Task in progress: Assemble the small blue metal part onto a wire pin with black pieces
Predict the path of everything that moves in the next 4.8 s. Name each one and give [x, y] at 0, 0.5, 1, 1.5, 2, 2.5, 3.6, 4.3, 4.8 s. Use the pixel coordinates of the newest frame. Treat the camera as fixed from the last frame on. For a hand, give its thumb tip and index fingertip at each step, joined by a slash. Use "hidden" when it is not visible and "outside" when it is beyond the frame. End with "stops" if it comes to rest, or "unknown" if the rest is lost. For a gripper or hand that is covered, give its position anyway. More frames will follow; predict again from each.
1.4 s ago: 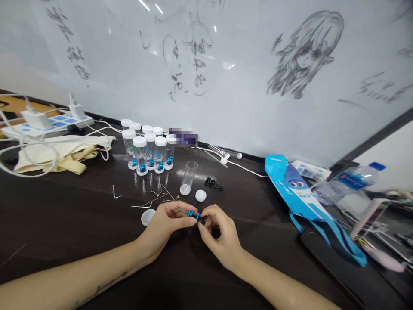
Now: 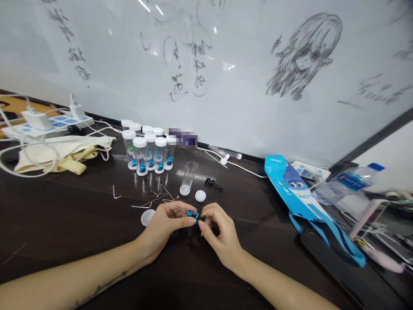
right hand: [201, 222]/[202, 224] [200, 224]/[201, 219] [201, 219]/[202, 221] [202, 222]/[202, 217] [202, 218]/[203, 225] [208, 214]/[201, 227] [200, 222]/[200, 216] [202, 219]/[200, 229] [202, 219]/[200, 223]

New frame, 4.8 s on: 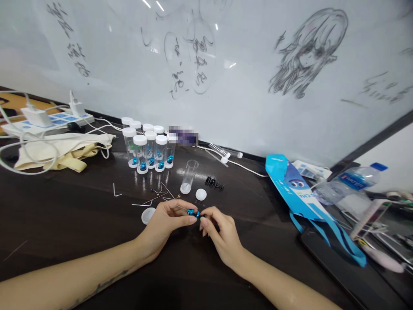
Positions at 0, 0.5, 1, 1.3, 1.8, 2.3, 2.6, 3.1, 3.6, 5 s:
right hand: [203, 218]/[200, 222] [200, 219]/[200, 218] [200, 221]/[201, 217] [200, 221]/[200, 217] [201, 220]/[201, 218] [201, 220]/[200, 218] [200, 223]/[201, 213] stops

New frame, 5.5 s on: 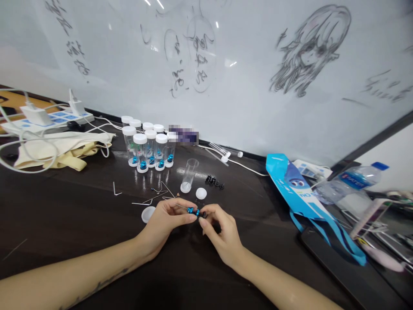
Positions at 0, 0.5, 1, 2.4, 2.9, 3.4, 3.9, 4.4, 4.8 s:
right hand: [201, 220]/[200, 214] [200, 221]/[201, 214] [201, 219]/[200, 217] [210, 214]/[200, 216] stops

